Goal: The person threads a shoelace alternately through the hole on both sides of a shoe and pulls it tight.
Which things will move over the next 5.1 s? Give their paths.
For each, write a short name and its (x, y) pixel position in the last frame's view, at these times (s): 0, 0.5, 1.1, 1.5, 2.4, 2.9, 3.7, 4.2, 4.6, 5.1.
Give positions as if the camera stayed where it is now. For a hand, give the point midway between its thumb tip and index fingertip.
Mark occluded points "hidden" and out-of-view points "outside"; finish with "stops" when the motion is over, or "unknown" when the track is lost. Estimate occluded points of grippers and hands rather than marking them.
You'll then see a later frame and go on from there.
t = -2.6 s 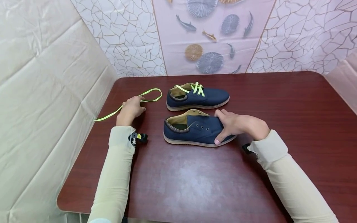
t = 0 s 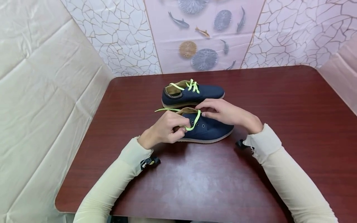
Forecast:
neon green shoelace: (192, 127) (180, 114) (172, 109) (172, 112) (176, 112) (175, 112) (165, 146) (169, 142) (177, 144) (177, 144)
left hand: (188, 127) (171, 117) (156, 110) (156, 116) (157, 115) (141, 128) (147, 120) (174, 103) (200, 117) (202, 128)
right hand: (203, 113) (208, 113) (219, 111) (224, 113) (226, 108) (211, 97) (214, 115) (214, 122) (213, 128) (210, 134)

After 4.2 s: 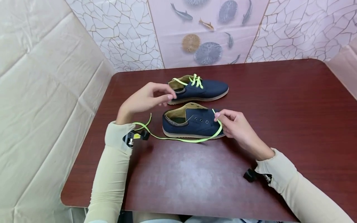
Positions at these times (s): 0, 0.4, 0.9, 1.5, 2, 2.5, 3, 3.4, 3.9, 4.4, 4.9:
neon green shoelace: (172, 139) (181, 140) (180, 140) (181, 140) (181, 142) (182, 142) (182, 143) (182, 143) (185, 144) stops
left hand: (178, 100) (204, 113) (205, 125) (207, 129) (208, 116) (206, 121) (208, 121) (208, 118) (207, 110) (209, 105) (207, 99)
right hand: (218, 119) (217, 124) (214, 130) (212, 130) (211, 130) (211, 130) (211, 130) (219, 121) (213, 119) stops

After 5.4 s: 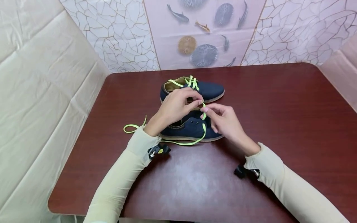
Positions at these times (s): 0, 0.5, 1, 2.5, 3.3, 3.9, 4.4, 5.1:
neon green shoelace: (183, 144) (183, 145) (183, 145) (184, 145) (184, 145) (186, 141) (186, 136) (190, 134)
left hand: (205, 103) (202, 108) (201, 105) (200, 107) (203, 108) (200, 97) (194, 86) (192, 82)
right hand: (206, 110) (206, 109) (206, 115) (203, 115) (203, 117) (208, 112) (207, 110) (200, 90)

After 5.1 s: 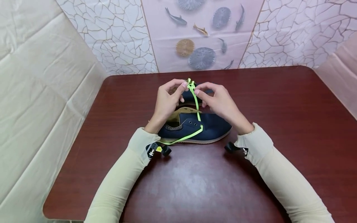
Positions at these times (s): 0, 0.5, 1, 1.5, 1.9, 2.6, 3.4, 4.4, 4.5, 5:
neon green shoelace: (189, 136) (189, 135) (191, 136) (191, 135) (195, 134) (198, 120) stops
left hand: (190, 84) (190, 84) (194, 106) (192, 116) stops
right hand: (198, 92) (193, 92) (198, 89) (200, 87) (205, 78) (210, 54) (205, 47) (210, 72) (209, 74) (207, 79)

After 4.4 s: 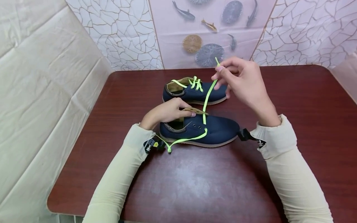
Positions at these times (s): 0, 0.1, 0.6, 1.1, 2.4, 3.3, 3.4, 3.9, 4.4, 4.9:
neon green shoelace: (205, 120) (205, 120) (206, 120) (205, 120) (206, 120) (205, 123) (206, 123) (206, 132) stops
left hand: (197, 117) (197, 117) (198, 117) (197, 117) (197, 108) (201, 130) stops
right hand: (218, 71) (218, 72) (215, 78) (210, 95) (216, 120) (207, 116) (207, 117) (207, 122) stops

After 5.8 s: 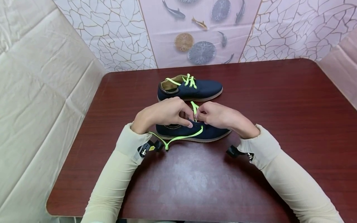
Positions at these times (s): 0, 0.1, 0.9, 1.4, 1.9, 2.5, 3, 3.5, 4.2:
right hand: (201, 119) (201, 119) (200, 120) (201, 121) (203, 123) (202, 121) (201, 120) (207, 112) (203, 116)

